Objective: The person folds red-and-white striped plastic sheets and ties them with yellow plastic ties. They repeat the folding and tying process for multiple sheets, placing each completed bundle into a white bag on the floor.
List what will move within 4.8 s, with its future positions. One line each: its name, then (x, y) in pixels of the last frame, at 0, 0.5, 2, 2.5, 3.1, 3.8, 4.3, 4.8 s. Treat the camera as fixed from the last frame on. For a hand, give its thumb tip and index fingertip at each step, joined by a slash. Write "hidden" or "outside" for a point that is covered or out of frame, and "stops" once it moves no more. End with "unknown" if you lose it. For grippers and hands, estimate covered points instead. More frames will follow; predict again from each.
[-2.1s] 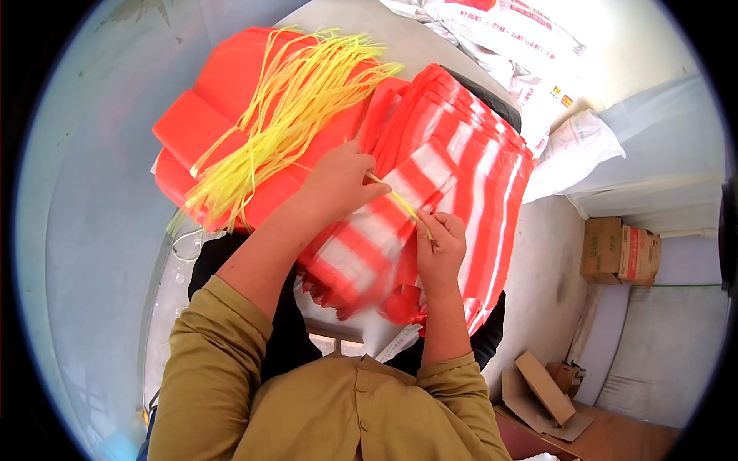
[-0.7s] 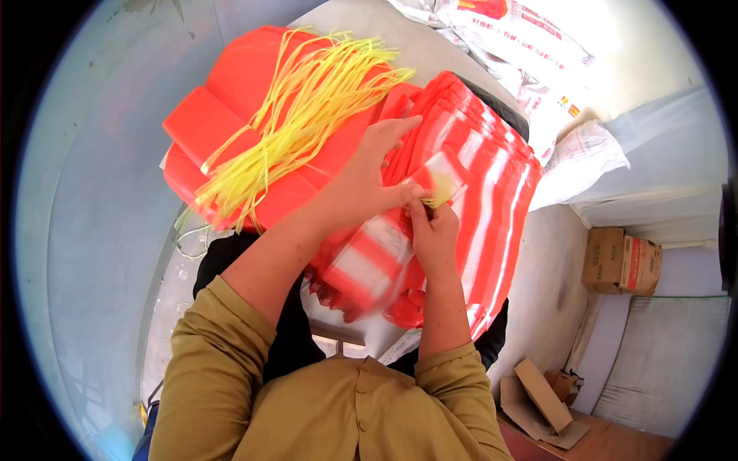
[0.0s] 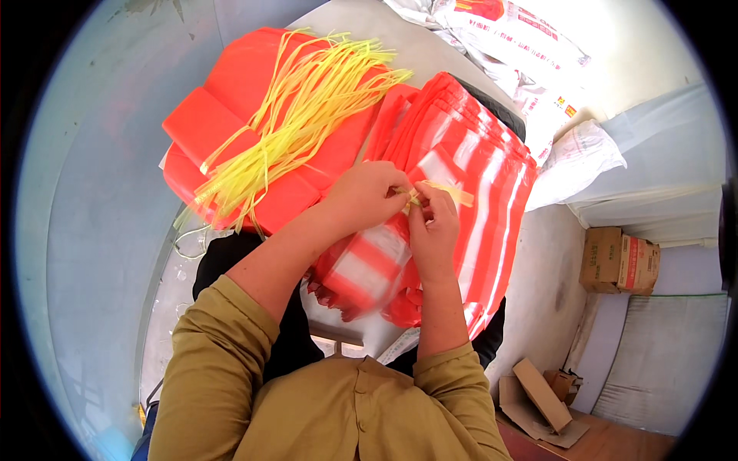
folded red-and-white striped plastic bundle: (394, 226) (393, 226) (393, 224) (401, 236) (408, 242) (405, 224) stops
yellow plastic tie: (414, 198) (410, 202) (405, 217) (411, 239) (418, 244) (418, 214) (415, 208) (412, 212)
left hand: (404, 198)/(400, 196) (403, 196)/(396, 196) (397, 206)/(403, 203) (408, 217)/(414, 222) (414, 223)/(415, 233) (404, 201)/(410, 207) (399, 195)/(406, 201) (400, 195)/(406, 199)
right hand: (414, 204)/(415, 189) (414, 205)/(413, 189) (449, 215)/(462, 193) (446, 212)/(445, 196) (456, 197)/(457, 186) (442, 215)/(441, 207) (423, 225)/(430, 215) (421, 227)/(427, 223)

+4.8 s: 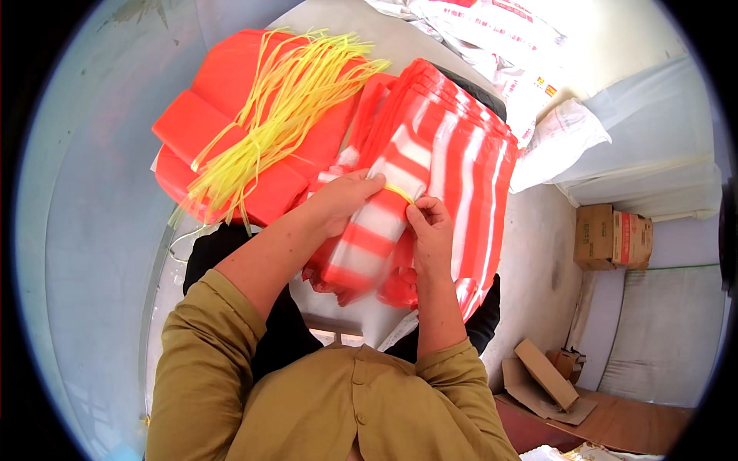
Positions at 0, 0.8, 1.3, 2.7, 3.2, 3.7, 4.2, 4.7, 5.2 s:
folded red-and-white striped plastic bundle: (390, 201) (388, 213) (396, 190) (410, 229) (459, 281) (531, 348) (507, 377) (460, 368) (463, 363)
yellow plastic tie: (398, 192) (401, 203) (402, 181) (404, 220) (428, 260) (507, 329) (455, 355) (409, 360) (415, 353)
left hand: (385, 177)/(392, 181) (389, 178)/(397, 186) (386, 200)/(389, 187) (394, 170)/(400, 177) (394, 172)/(394, 146) (373, 192)/(395, 160) (354, 176)/(378, 147) (350, 172)/(372, 141) (347, 169)/(370, 139)
right hand: (408, 207)/(413, 202) (419, 200)/(433, 181) (430, 186)/(444, 172) (398, 268)/(407, 232) (429, 305)/(438, 268) (492, 352)/(504, 337) (445, 373)/(454, 359) (402, 372)/(412, 363) (407, 364)/(416, 356)

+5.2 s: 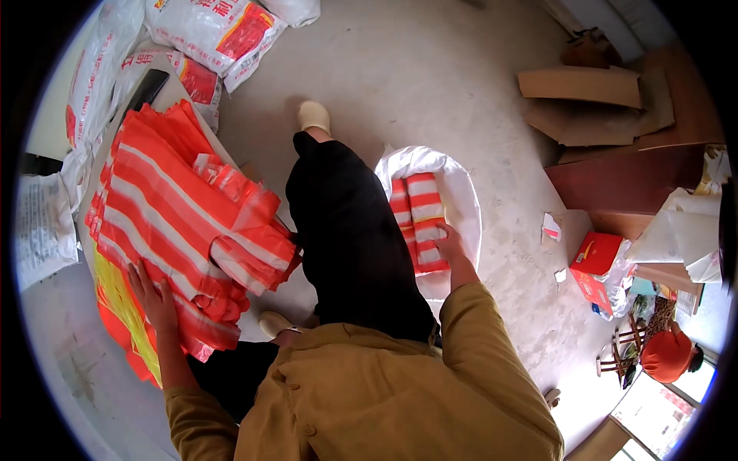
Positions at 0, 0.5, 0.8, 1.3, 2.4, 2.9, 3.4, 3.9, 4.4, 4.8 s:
red-and-white striped plastic sheet: (171, 205) (171, 205) (171, 205) (171, 205) (171, 205) (171, 205) (171, 205) (160, 217) stops
left hand: (160, 278)/(139, 259) (159, 279)/(138, 259) (159, 278)/(138, 259) (173, 273)/(147, 255) (192, 296)/(162, 271) (194, 296)/(163, 271) (195, 292)/(164, 270) (198, 287)/(168, 264) (146, 312)/(147, 290) (140, 308)/(145, 286)
right hand: (435, 241)/(436, 224) (436, 239)/(436, 222) (429, 249)/(429, 235) (428, 231)/(431, 218) (221, 237)/(201, 235) (259, 265)/(251, 248) (223, 267)/(208, 266) (214, 269)/(201, 264) (199, 246)/(209, 254) (199, 240)/(205, 249)

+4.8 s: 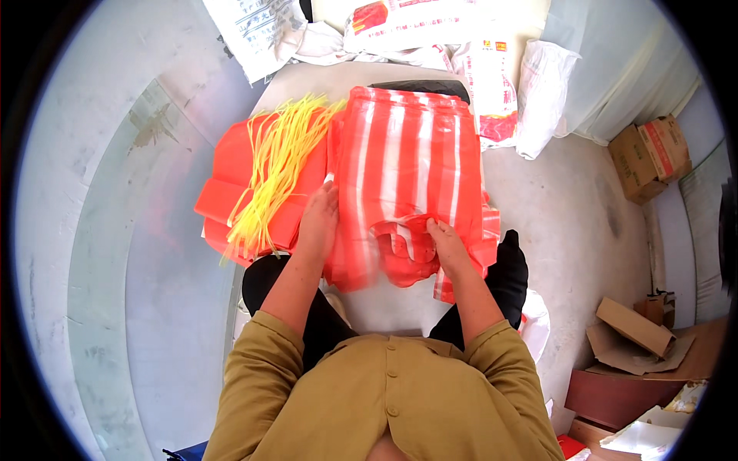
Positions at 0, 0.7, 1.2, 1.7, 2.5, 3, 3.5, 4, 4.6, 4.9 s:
left hand: (321, 187)/(331, 181) (344, 243)/(333, 215) (343, 249)/(334, 219) (353, 223)/(347, 213) (382, 237)/(398, 222) (387, 249)/(403, 226) (389, 235)/(395, 226) (387, 228)/(395, 218) (381, 247)/(406, 229) (383, 252)/(404, 232)
right hand: (429, 218)/(417, 225) (417, 224)/(407, 223) (353, 276)/(338, 263) (407, 234)/(411, 216) (422, 240)/(420, 224) (416, 255)/(417, 247) (474, 234)/(476, 220) (476, 229)/(478, 211) (459, 247)/(444, 237) (443, 234)/(426, 217)

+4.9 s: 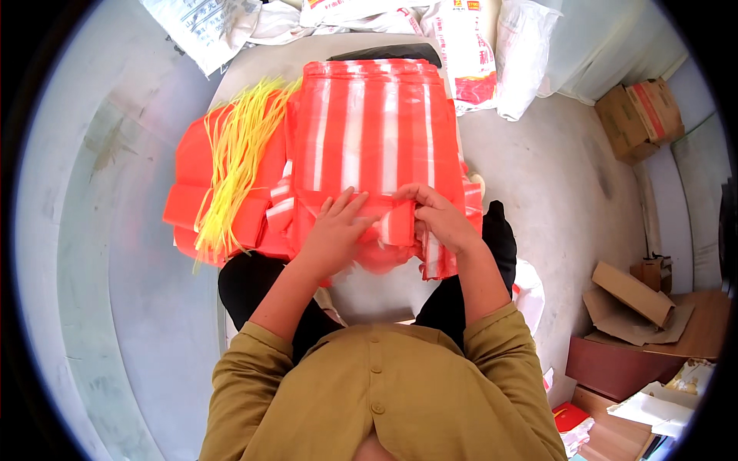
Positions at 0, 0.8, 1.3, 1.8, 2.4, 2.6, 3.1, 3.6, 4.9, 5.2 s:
red-and-white striped plastic sheet: (374, 141) (373, 143) (371, 144) (371, 143) (371, 143) (373, 142) (373, 140) (372, 141) (370, 169) (373, 170)
left hand: (355, 239)/(376, 215) (358, 244)/(377, 231) (363, 242)/(374, 232) (362, 240)/(373, 230) (364, 214)/(365, 205) (365, 209)/(366, 197) (353, 221)/(362, 201) (335, 213)/(341, 199) (314, 212)/(307, 202) (316, 214)/(307, 205)
right hand: (417, 214)/(398, 198) (396, 204)/(391, 185) (393, 201)/(383, 181) (387, 208)/(385, 185) (388, 229)/(385, 217) (383, 232)/(376, 220) (393, 221)/(382, 203) (401, 216)/(386, 199) (445, 209)/(444, 199) (446, 211)/(443, 205)

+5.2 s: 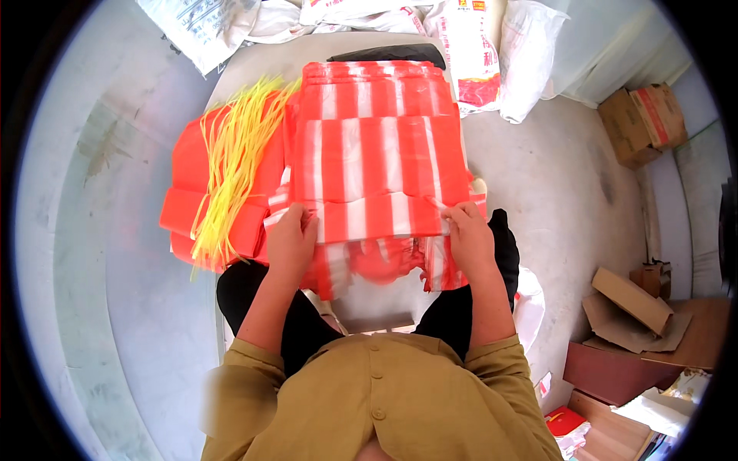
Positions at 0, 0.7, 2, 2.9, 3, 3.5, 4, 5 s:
red-and-white striped plastic sheet: (375, 177) (376, 176) (376, 204) (373, 202) (373, 203) (376, 203) (376, 184) (385, 165)
left hand: (315, 222)/(306, 212) (307, 234)/(316, 210) (309, 201)/(300, 205) (336, 226)/(327, 197) (351, 241)/(355, 204) (325, 242)/(334, 204) (302, 198)/(304, 176) (328, 202)/(327, 185)
right hand: (450, 220)/(447, 214) (457, 229)/(445, 205) (452, 209)/(450, 199) (378, 247)/(377, 202) (381, 247)/(380, 202) (427, 236)/(419, 195) (450, 187)/(448, 167) (454, 146)/(445, 125)

